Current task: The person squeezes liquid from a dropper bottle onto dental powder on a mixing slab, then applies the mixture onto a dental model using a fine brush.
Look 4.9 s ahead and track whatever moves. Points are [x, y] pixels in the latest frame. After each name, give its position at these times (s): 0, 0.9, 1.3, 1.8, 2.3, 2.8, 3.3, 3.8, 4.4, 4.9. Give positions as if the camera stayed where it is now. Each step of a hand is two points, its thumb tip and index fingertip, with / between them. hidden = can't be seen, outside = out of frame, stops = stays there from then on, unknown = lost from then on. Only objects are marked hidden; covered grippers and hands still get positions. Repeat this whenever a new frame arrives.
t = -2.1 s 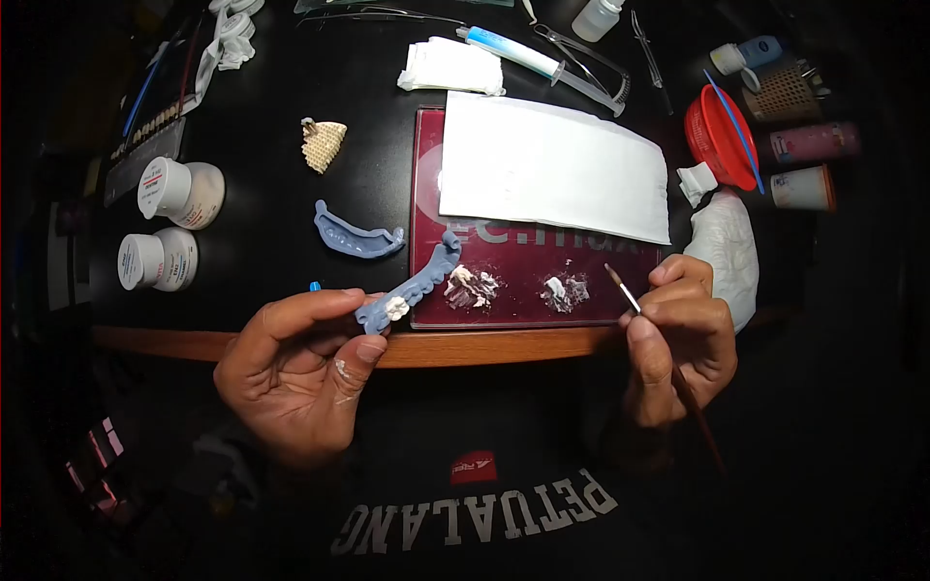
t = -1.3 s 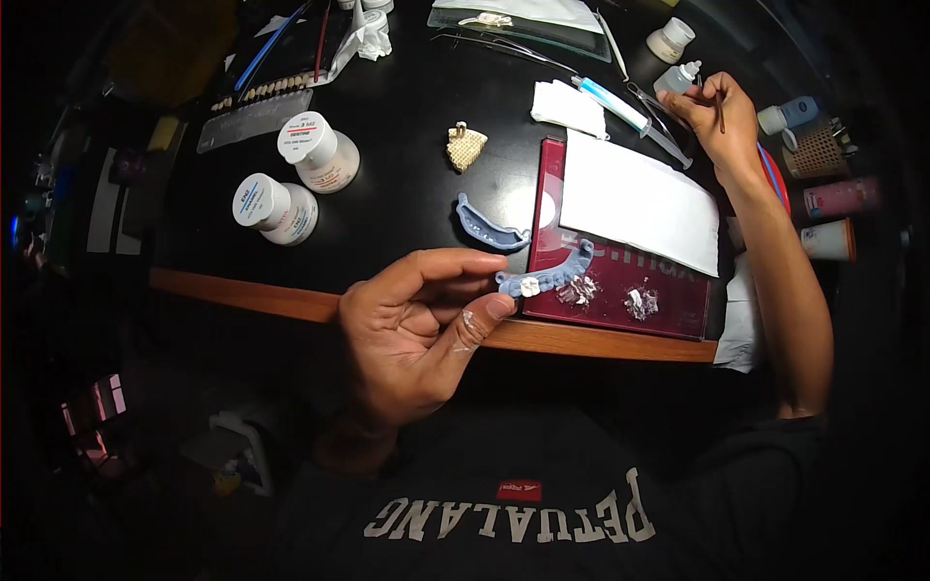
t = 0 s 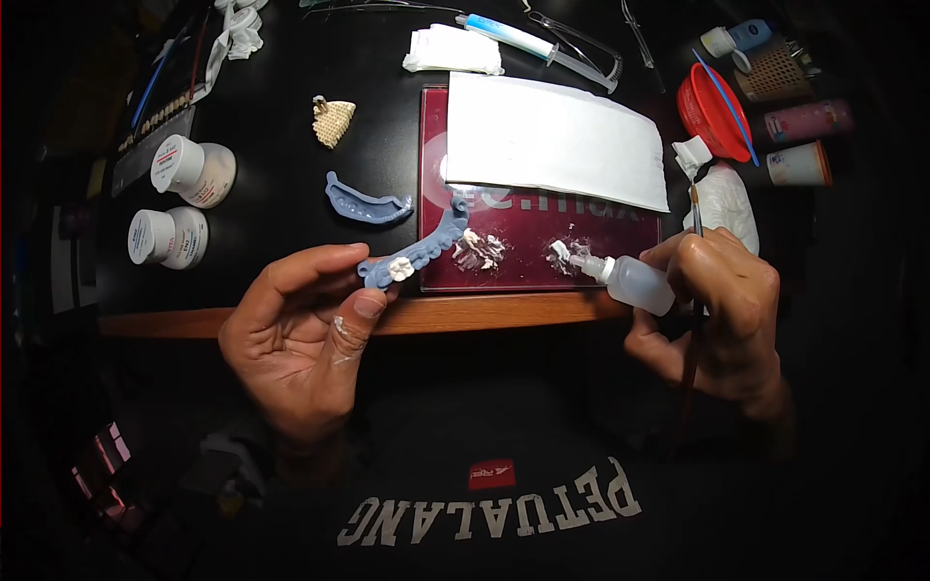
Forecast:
blue dental arch model with white tooth: [426, 251] [425, 251] [426, 249] [416, 245] [419, 243] [254, 237] [276, 267] [518, 81] [555, 122] [540, 139]
fine brush with red-brown handle: [699, 305] [700, 306] [769, 241] [631, 33] [653, 54] [576, 239] [733, 163] [718, 214] [769, 218] [701, 183]
small translucent dropper bottle: [631, 282] [630, 278] [690, 163] [589, 2] stops
small folded piece of white tissue: [692, 154] [692, 154] [692, 154] [692, 154] [692, 154] [692, 154] [692, 154] [702, 151] [708, 97] [555, 88]
left hand: [375, 295]/[354, 250] [373, 297]/[351, 248] [379, 299]/[355, 251] [370, 296]/[353, 250] [383, 303]/[359, 263] [238, 306]/[204, 272] [251, 327]/[219, 290] [436, 98]/[457, 54] [492, 108]/[502, 85] [489, 123]/[504, 101]
right hand: [655, 309]/[678, 289] [649, 305]/[666, 280] [697, 195]/[739, 175] [586, 20]/[636, 21] [631, 31]/[684, 42] [508, 201]/[503, 192] [662, 91]/[717, 108] [704, 174]/[718, 172] [715, 115]/[748, 159] [586, 96]/[661, 136]

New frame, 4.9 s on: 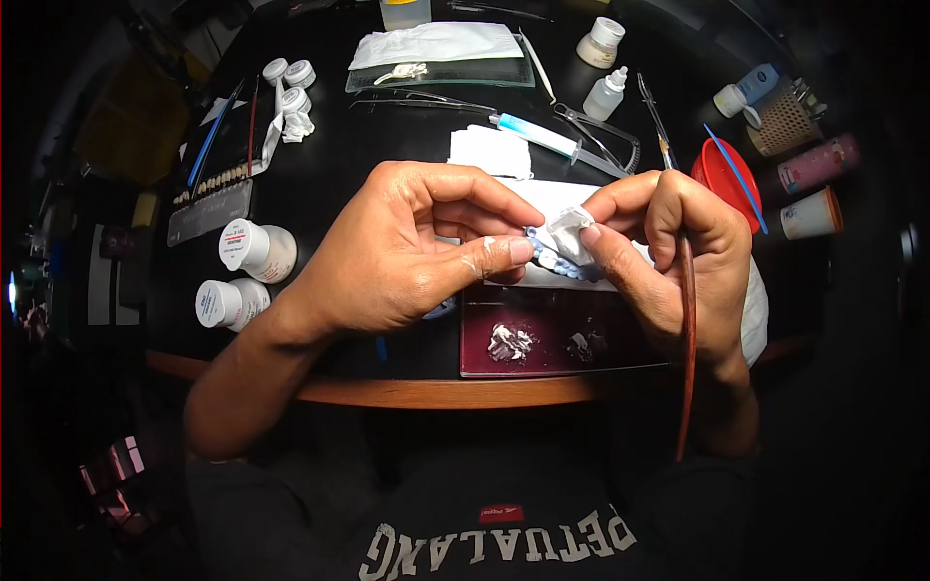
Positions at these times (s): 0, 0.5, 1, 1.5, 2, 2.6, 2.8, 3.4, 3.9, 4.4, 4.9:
blue dental arch model with white tooth: [559, 263] [559, 264] [556, 265] [568, 267] [575, 273] [568, 257] [568, 256] [566, 254] [570, 260] [578, 265] [578, 269]
fine brush with red-brown handle: [686, 298] [672, 293] [668, 293] [718, 294] [764, 342] [661, 397] [654, 411] [642, 410] [643, 400] [632, 361] [623, 370]
small folded piece of white tissue: [570, 232] [554, 232] [550, 234] [626, 211] [600, 263] stops
left hand: [519, 253]/[532, 226] [522, 259]/[525, 226] [524, 257]/[526, 231] [522, 260]/[527, 232] [529, 274]/[530, 240] [520, 265]/[517, 232] [528, 267]/[516, 232] [527, 264]/[515, 232] [534, 282]/[525, 243] [532, 296]/[527, 267] [527, 301]/[521, 272]
right hand: [597, 228]/[657, 258] [574, 234]/[639, 253] [569, 240]/[638, 256] [652, 207]/[692, 238] [787, 279]/[743, 238] [641, 368]/[656, 364] [628, 378]/[641, 380] [612, 374]/[625, 378] [611, 372]/[629, 368] [595, 329]/[619, 321] [581, 334]/[611, 331]

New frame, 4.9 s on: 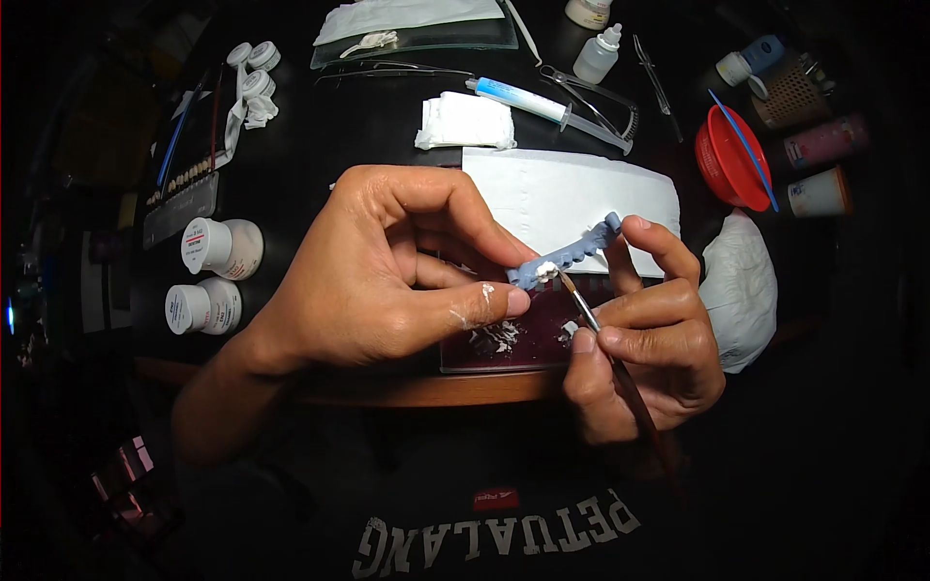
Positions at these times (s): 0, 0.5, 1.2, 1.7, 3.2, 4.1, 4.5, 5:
right hand: [573, 329]/[608, 331] [579, 334]/[602, 335] [564, 332]/[597, 337] [551, 342]/[587, 341] [577, 337]/[588, 348] [567, 336]/[598, 343] [572, 326]/[608, 331] [572, 327]/[608, 333]

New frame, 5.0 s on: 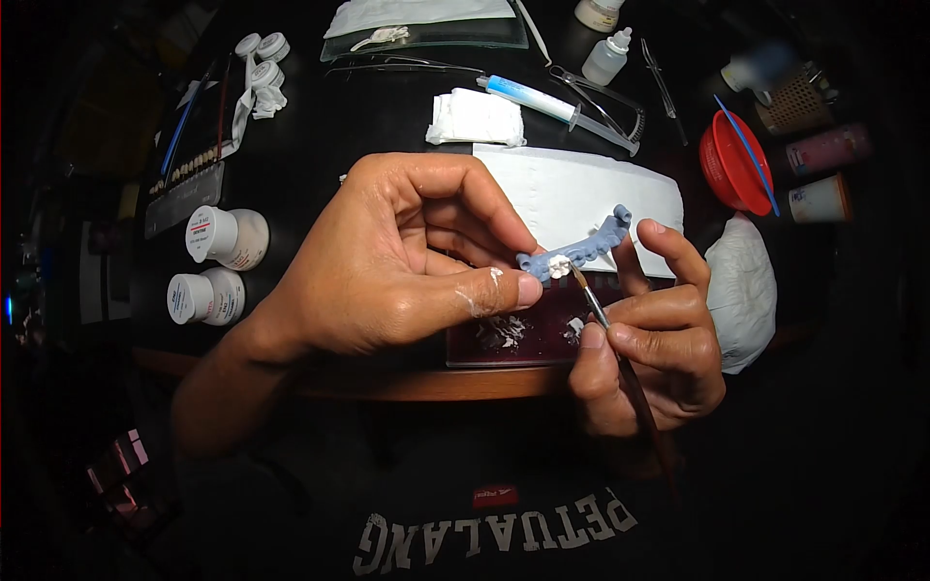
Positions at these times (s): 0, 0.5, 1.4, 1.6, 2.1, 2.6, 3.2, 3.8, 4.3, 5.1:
blue dental arch model with white tooth: [580, 253] [579, 247] [568, 210] [567, 203] [566, 189] [570, 207] [572, 217] [570, 217] [564, 219] [561, 216]
fine brush with red-brown handle: [626, 369] [636, 380] [791, 335] [805, 357] [621, 404] [673, 348] [648, 363] [643, 368] [624, 367] [619, 365]
left hand: [516, 290]/[512, 247] [519, 282]/[515, 251] [511, 254]/[504, 212] [508, 244]/[504, 204] [506, 247]/[494, 201] [513, 260]/[497, 224] [510, 261]/[498, 240] [509, 262]/[502, 237] [506, 260]/[499, 235] [497, 253]/[498, 226]
right hand: [580, 322]/[616, 328] [590, 332]/[630, 336] [760, 308]/[770, 301] [787, 311]/[801, 321] [581, 363]/[612, 352] [615, 296]/[643, 278] [598, 292]/[619, 299] [601, 297]/[614, 304] [590, 298]/[596, 299] [586, 293]/[594, 298]

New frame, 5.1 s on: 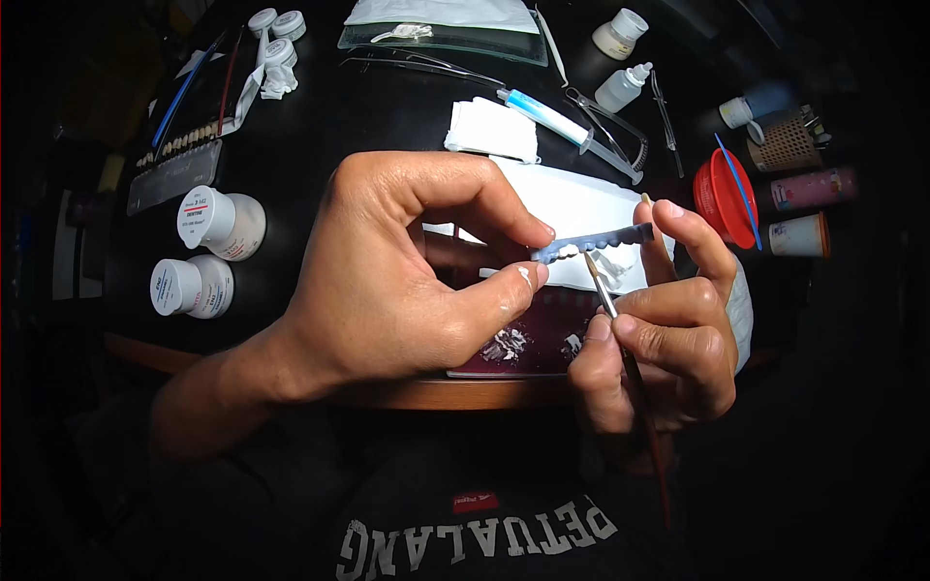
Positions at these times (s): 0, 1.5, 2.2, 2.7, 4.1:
blue dental arch model with white tooth: [591, 243] [592, 248] [589, 233] [592, 227] [551, 194]
fine brush with red-brown handle: [635, 382] [662, 381] hidden hidden hidden
left hand: [525, 271]/[530, 245] [530, 270]/[538, 236] [536, 252]/[538, 215] [534, 255]/[528, 214] [500, 217]/[501, 186]
right hand: [605, 315]/[620, 322] [631, 320]/[664, 306] unknown

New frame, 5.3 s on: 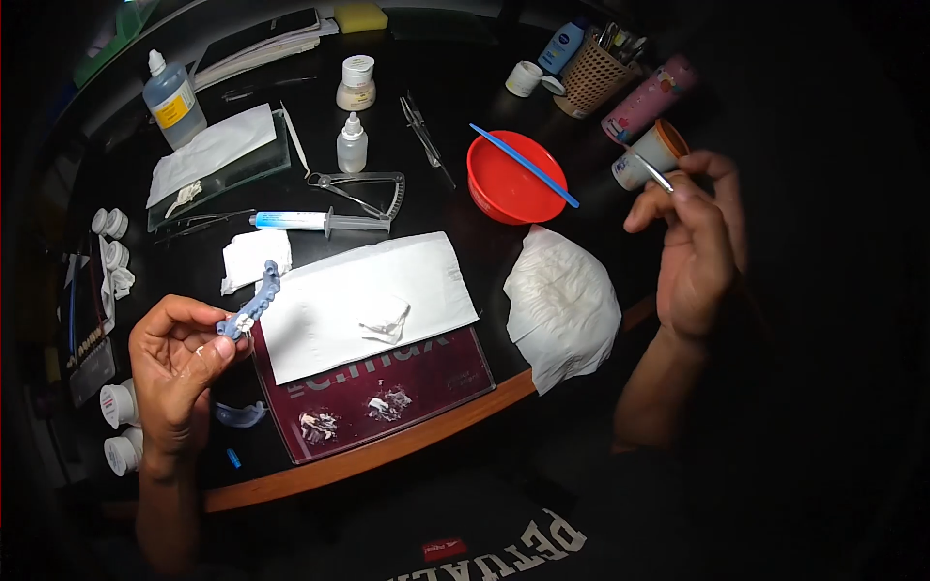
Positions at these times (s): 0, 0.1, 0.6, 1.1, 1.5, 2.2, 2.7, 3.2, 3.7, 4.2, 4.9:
blue dental arch model with white tooth: [256, 306] [257, 305] [250, 312] [238, 314] [218, 301] [210, 290] [224, 304] [229, 306] stops
fine brush with red-brown handle: [686, 202] [655, 206] [656, 230] [521, 326] [288, 481] [264, 449] [292, 387] [307, 394] [309, 405] [307, 409] [302, 409]
left hand: [221, 341]/[214, 318] [222, 337]/[215, 316] [225, 344]/[223, 316] [230, 351]/[228, 319] [225, 348]/[216, 322] [210, 350]/[204, 323] [215, 355]/[211, 322] [218, 357]/[212, 325] [220, 363]/[212, 335] [219, 365]/[212, 333] [227, 373]/[206, 355]
right hand: [672, 188]/[653, 172] [599, 176]/[594, 170] [636, 228]/[637, 217] [551, 339]/[544, 321] [255, 469]/[246, 440] [244, 419]/[214, 424] [262, 355]/[247, 340] [279, 359]/[255, 351] [278, 363]/[263, 364] [278, 369]/[263, 371] [274, 370]/[259, 372]

